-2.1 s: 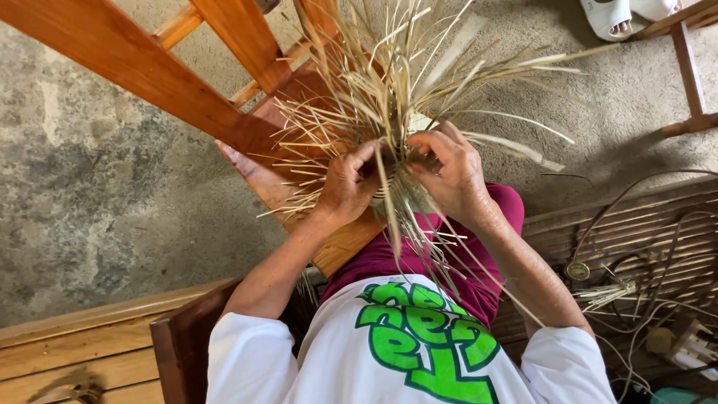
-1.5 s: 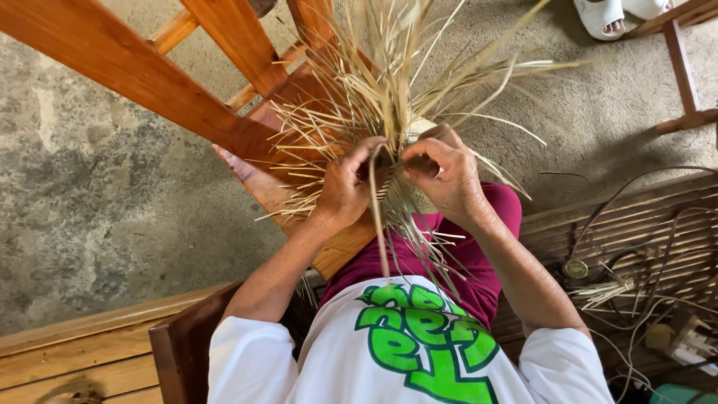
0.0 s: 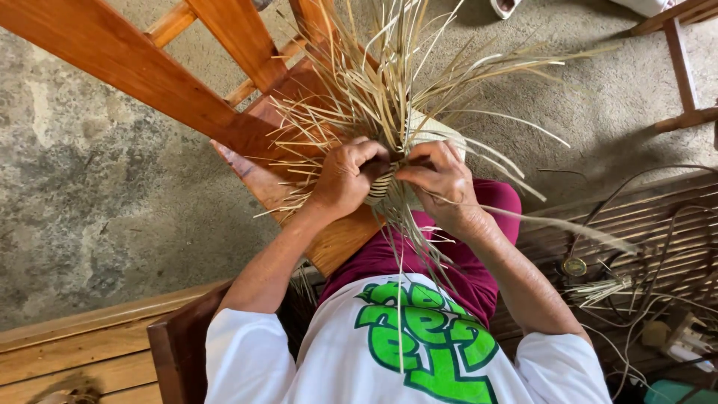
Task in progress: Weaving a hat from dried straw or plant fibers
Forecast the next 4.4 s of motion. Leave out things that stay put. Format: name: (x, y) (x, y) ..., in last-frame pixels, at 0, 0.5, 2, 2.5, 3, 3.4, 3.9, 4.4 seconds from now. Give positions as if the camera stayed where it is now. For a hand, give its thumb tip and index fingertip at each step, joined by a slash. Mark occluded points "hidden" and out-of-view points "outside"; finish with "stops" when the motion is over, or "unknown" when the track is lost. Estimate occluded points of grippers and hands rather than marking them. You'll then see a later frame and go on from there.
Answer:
left hand: (391, 167)/(393, 164) (408, 170)/(394, 164) (417, 168)/(397, 169) (407, 151)/(392, 166) (395, 164)/(379, 164) stops
right hand: (405, 173)/(395, 175) (400, 147)/(399, 153) (407, 136)/(412, 135) (396, 167)/(399, 176) (412, 164)/(408, 154) (416, 150)/(407, 134) (406, 162)/(402, 153) (406, 163)/(396, 142)

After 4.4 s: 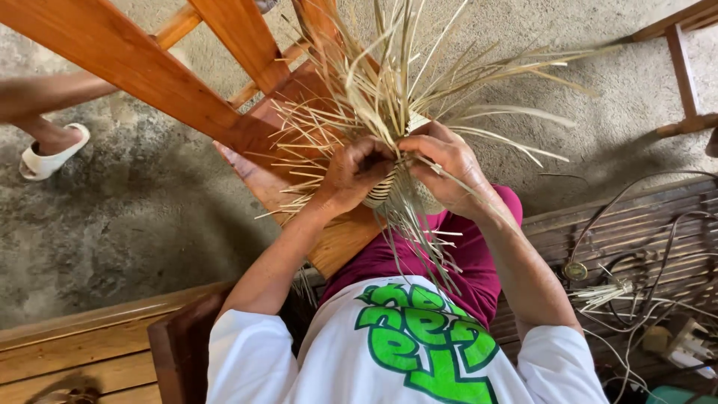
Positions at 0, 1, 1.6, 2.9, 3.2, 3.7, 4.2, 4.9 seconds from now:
left hand: (395, 169)/(395, 162) (404, 164)/(394, 158) (408, 164)/(395, 153) (393, 161)/(394, 161) (392, 163)/(394, 156) (407, 160)/(394, 152) (404, 157)/(401, 148) (396, 157)/(385, 160)
right hand: (407, 166)/(397, 146) (421, 182)/(405, 190) (411, 164)/(406, 156) (410, 164)/(401, 149) (407, 162)/(402, 160) (411, 153)/(406, 156) (409, 144)/(414, 143) (407, 160)/(401, 160)

